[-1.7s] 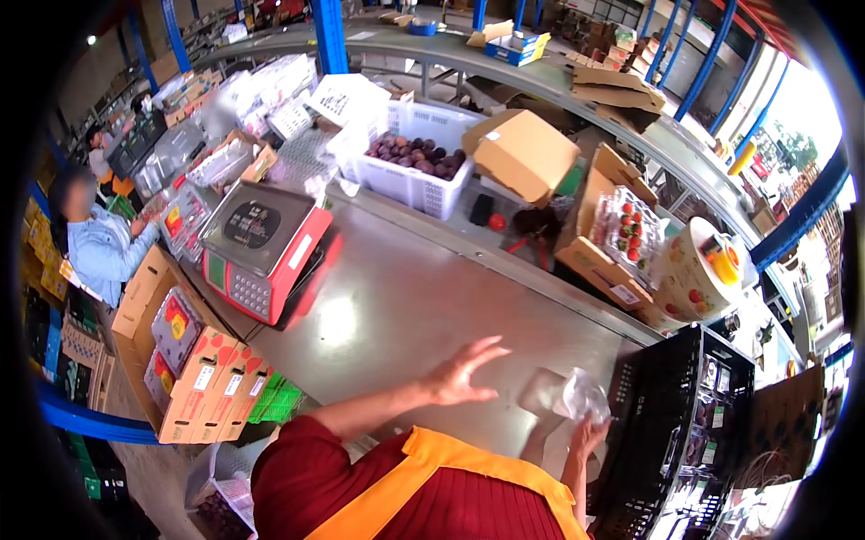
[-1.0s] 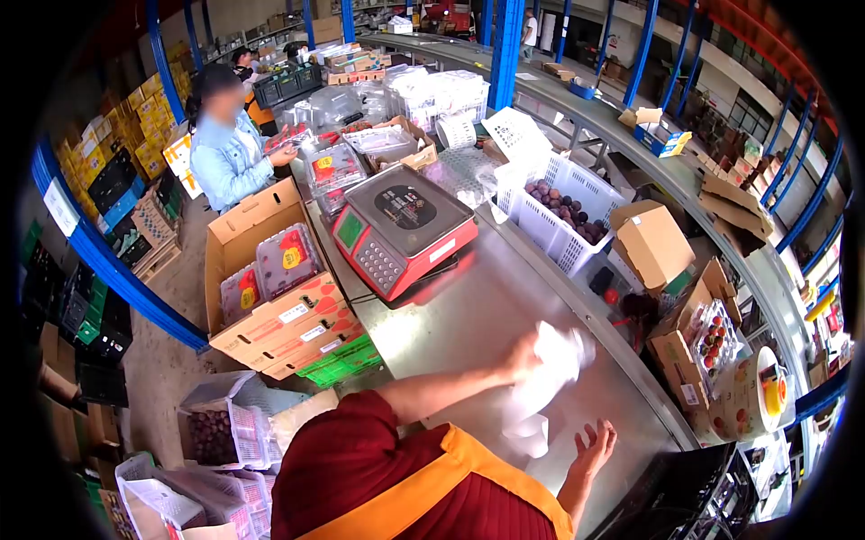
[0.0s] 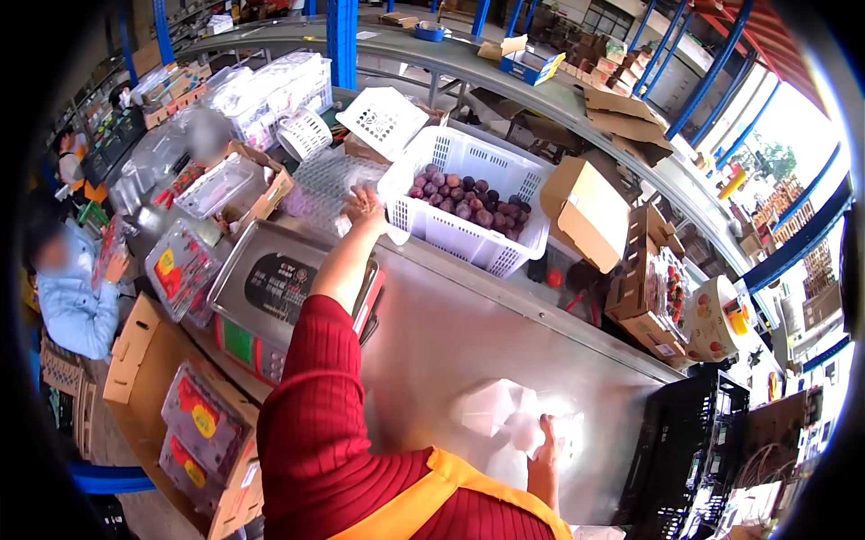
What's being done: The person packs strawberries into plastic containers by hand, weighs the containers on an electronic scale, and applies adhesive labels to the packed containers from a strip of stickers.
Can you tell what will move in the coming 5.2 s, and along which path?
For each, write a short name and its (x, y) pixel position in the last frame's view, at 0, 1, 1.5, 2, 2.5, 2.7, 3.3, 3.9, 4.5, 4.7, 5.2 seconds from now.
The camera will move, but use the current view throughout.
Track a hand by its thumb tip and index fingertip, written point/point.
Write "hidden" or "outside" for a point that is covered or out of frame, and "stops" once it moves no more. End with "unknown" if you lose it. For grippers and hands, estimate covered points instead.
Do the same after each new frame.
crumpled thin plastic wrap: (534, 425) (526, 361) (549, 397) (570, 402) (545, 386) (557, 363) (399, 217) (347, 172) (310, 142) (326, 149) (328, 149)
bubble wrap sheet: (331, 186) (558, 302) (513, 348) (559, 338) (545, 327) (582, 298) (397, 152) (315, 147) (312, 131) (320, 126) (321, 127)
shallow cardboard box: (649, 283) (649, 283) (649, 283) (649, 283) (649, 283) (649, 283) (649, 283) (649, 283) (649, 283) (649, 283) (652, 307)
clear dimpled strawberry tray: (670, 289) (670, 289) (670, 289) (670, 289) (670, 289) (670, 289) (670, 289) (670, 289) (670, 289) (670, 289) (678, 317)
bunch of loose strawberries: (673, 290) (673, 290) (673, 290) (673, 290) (673, 290) (673, 290) (673, 290) (673, 290) (673, 290) (673, 290) (678, 321)
left hand: (381, 221)/(367, 187) (509, 402)/(514, 387) (368, 196)/(369, 168) (376, 205)/(386, 182) (490, 322)/(540, 265) (546, 373)/(559, 313) (385, 182)/(386, 164) (338, 180)/(340, 162) (327, 151)/(320, 132) (343, 141)/(343, 126) (582, 359)/(581, 338)
right hand: (544, 419)/(546, 417) (551, 369)/(559, 356) (534, 396)/(553, 381) (564, 391)/(578, 382) (563, 379)/(580, 352) (579, 319)/(591, 295) (436, 222)/(474, 175) (487, 370)/(489, 365) (646, 361)/(636, 365) (681, 333)/(661, 343) (672, 363)/(664, 361)

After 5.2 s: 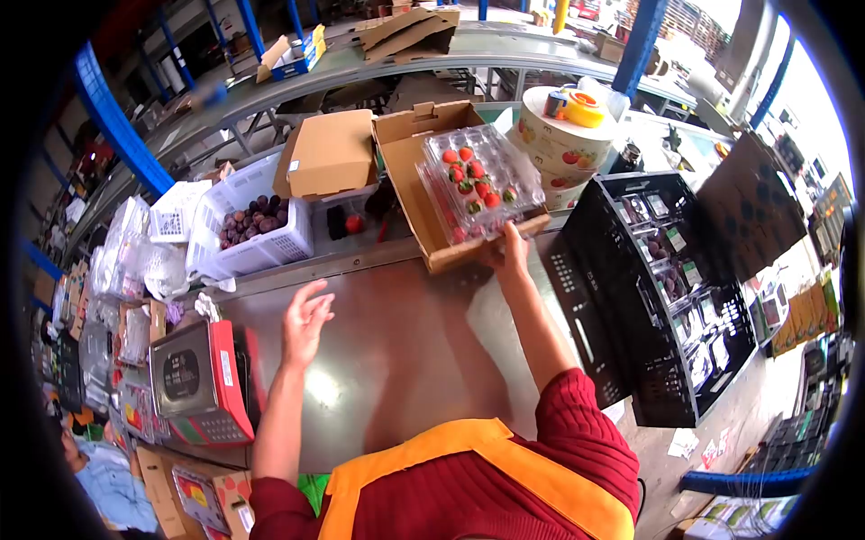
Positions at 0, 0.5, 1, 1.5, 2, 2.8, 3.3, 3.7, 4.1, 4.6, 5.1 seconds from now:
shallow cardboard box: (457, 186) (484, 305) (429, 321) (430, 313) (414, 317) (413, 322) (433, 322) (521, 333) (535, 338) stops
clear dimpled strawberry tray: (480, 175) (518, 294) (439, 296) (444, 289) (431, 297) (428, 298) (396, 272) (341, 304) (337, 358) (321, 367) (334, 358)
labeled strawberry clamshell: (453, 209) (509, 330) (456, 325) (458, 318) (442, 331) (429, 335) (461, 314) (549, 321) (558, 325) stops
bunch of loose strawberries: (473, 181) (522, 310) (447, 309) (451, 299) (438, 312) (430, 314) (399, 296) (345, 324) (344, 376) (342, 384) (348, 377)
left hand: (322, 302)/(317, 284) (388, 363)/(379, 349) (377, 398)/(373, 386) (323, 442)/(329, 435) (294, 416)/(302, 412) (367, 307)/(368, 304) (327, 299)/(339, 304) (277, 339)/(288, 344) (289, 391)/(295, 392) (336, 404)/(310, 380) (295, 382)/(270, 382)
right hand: (505, 223)/(500, 227) (584, 339)/(571, 336) (509, 294)/(507, 295) (493, 333)/(504, 322) (478, 336)/(486, 341) (483, 340)/(500, 328) (519, 341)/(526, 338) (606, 328)/(617, 313) (386, 366)/(390, 360) (341, 379)/(336, 365) (366, 358)/(373, 362)

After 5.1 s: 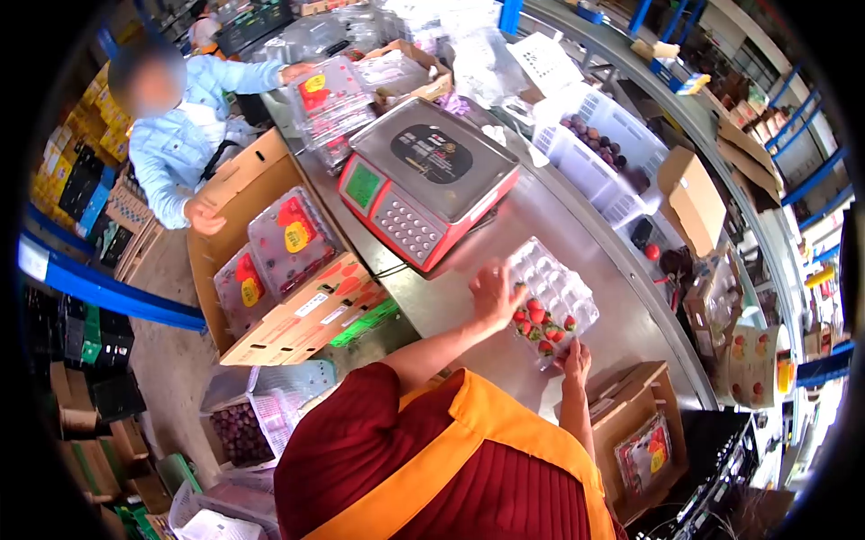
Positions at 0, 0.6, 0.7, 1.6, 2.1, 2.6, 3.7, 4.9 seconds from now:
clear dimpled strawberry tray: (543, 302) (624, 337) (665, 380) (667, 416) (689, 436) (710, 399) (429, 139) (429, 139)
bunch of loose strawberries: (541, 328) (581, 336) (618, 372) (613, 403) (610, 419) stops
left hand: (523, 290)/(507, 263) (597, 294)/(594, 266) (643, 328)/(645, 298) (659, 395)/(664, 407) (643, 399)/(644, 395) (630, 385)/(634, 388) (342, 141)/(321, 150) (308, 161)/(299, 152)
right hand: (574, 337)/(567, 341) (639, 376)/(622, 354) (666, 419)/(653, 390) (628, 442)/(655, 444) (668, 460)/(679, 464) (666, 450)/(691, 436) (544, 278)/(548, 278) (405, 279)/(419, 239)

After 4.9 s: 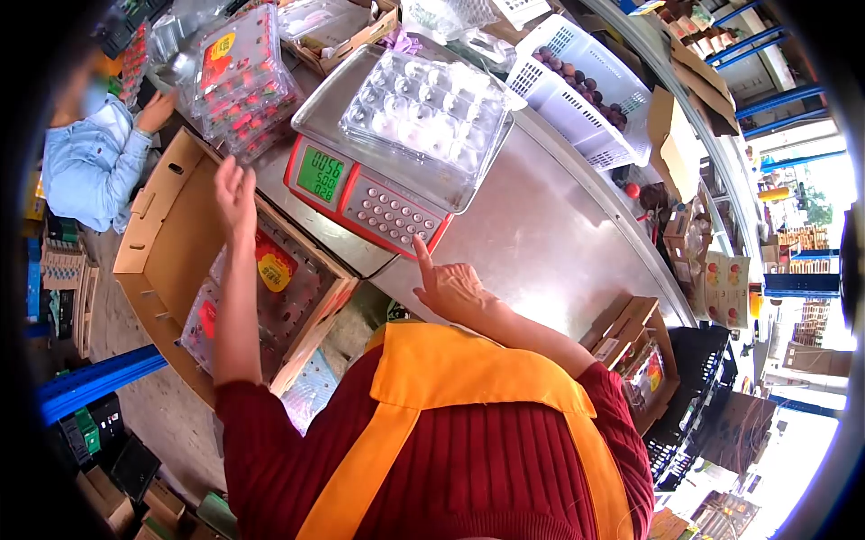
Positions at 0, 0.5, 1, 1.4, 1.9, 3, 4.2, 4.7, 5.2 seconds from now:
clear dimpled strawberry tray: (426, 115) (426, 115) (426, 115) (426, 115) (426, 115) (534, 211) (579, 241) stops
bunch of loose strawberries: (618, 356) (618, 356) (618, 356) (618, 356) (618, 356) (618, 356) (600, 364) (629, 372) (607, 245)
left hand: (249, 171)/(231, 158) (315, 261)/(298, 236) (339, 269)/(323, 242) (340, 265)/(325, 238) (311, 249)/(292, 221) (495, 215)/(493, 206) (626, 341)/(633, 337) (659, 281)/(671, 280) (599, 235)/(615, 221)
right hand: (423, 292)/(427, 240) (407, 295)/(413, 240) (410, 267)/(416, 217) (411, 259)/(412, 213) (421, 290)/(418, 263) (587, 276)/(584, 257) (615, 362)/(630, 346) (642, 362)/(650, 353) (609, 269)/(617, 250)

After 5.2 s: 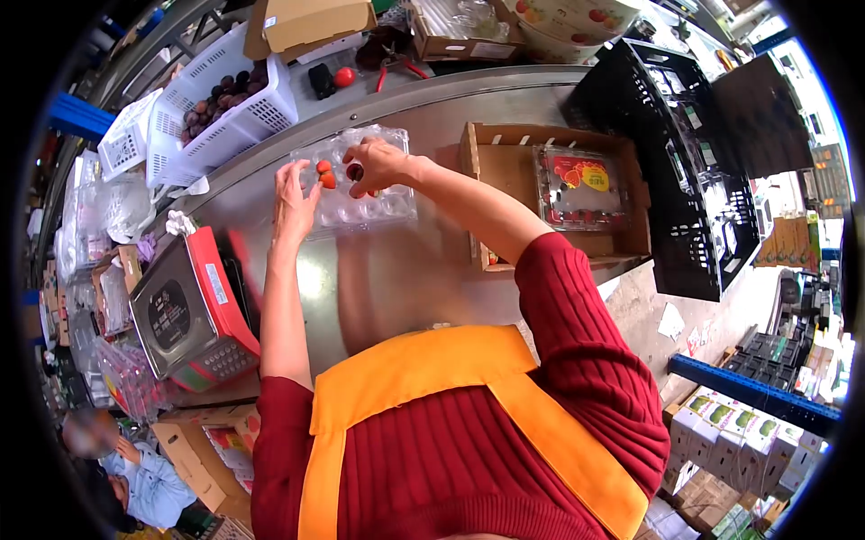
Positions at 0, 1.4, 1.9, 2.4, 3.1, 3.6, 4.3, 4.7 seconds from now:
shallow cardboard box: (557, 197) (557, 197) (557, 197) (557, 197) (549, 180) (464, 40) (435, 24) (435, 24)
labeled strawberry clamshell: (582, 188) (582, 188) (582, 188) (582, 188) (572, 178) (497, 30) (469, 12) (469, 12)
bunch of loose strawberries: (341, 174) (347, 182) (347, 182) (354, 185) (340, 194) stops
left hand: (315, 186)/(306, 161) (489, 266)/(502, 237) (513, 216)/(517, 190) (337, 208)/(330, 184) (480, 220)/(460, 203) (373, 168)/(362, 168) (154, 409)/(159, 402) (128, 396)/(132, 398)
right hand: (357, 193)/(351, 164) (513, 258)/(522, 247) (543, 226)/(547, 218) (388, 203)/(384, 182) (578, 239)/(575, 236) (515, 87)/(511, 84) (507, 82)/(498, 92) (268, 234)/(266, 225)

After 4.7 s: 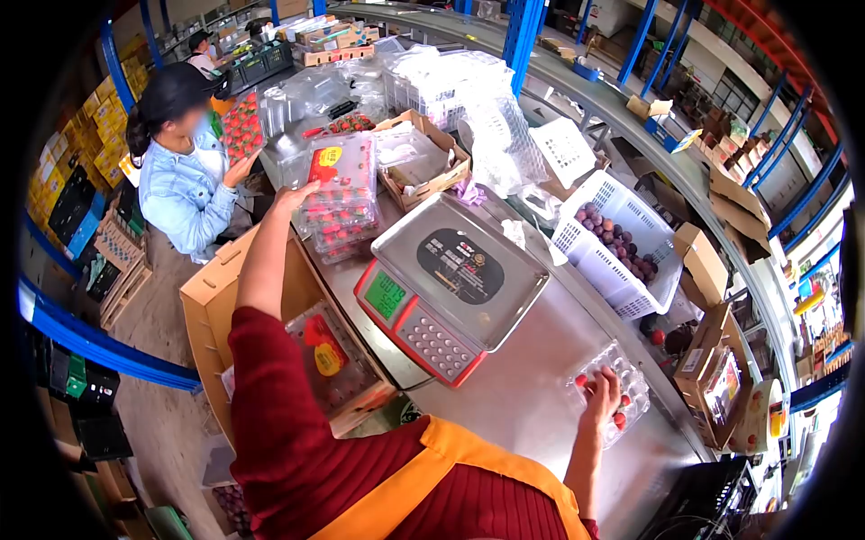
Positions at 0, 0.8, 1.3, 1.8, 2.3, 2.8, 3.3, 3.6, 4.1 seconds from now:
labeled strawberry clamshell: (341, 170) (457, 260) (459, 265) (460, 260) (470, 258) (567, 472) (590, 494) stops
labeled strawberry clamshell: (342, 215) (342, 215) (342, 215) (339, 194) (337, 188) (470, 272) (487, 279) (487, 279) (508, 270)
left hand: (315, 183)/(304, 184) (376, 281)/(384, 271) (283, 207)/(282, 205) (313, 189)/(306, 201) (315, 180)/(312, 182) (444, 270)/(443, 273) (323, 248)/(328, 244) (321, 215)/(320, 201) (450, 235)/(446, 227)
right hand: (600, 377)/(602, 370) (488, 271)/(496, 277) (568, 319)/(573, 312) (514, 275)/(531, 301) (505, 262)/(519, 283) (599, 493)/(596, 482) (636, 494)/(646, 495) (563, 358)/(567, 350) (532, 317)/(557, 312)

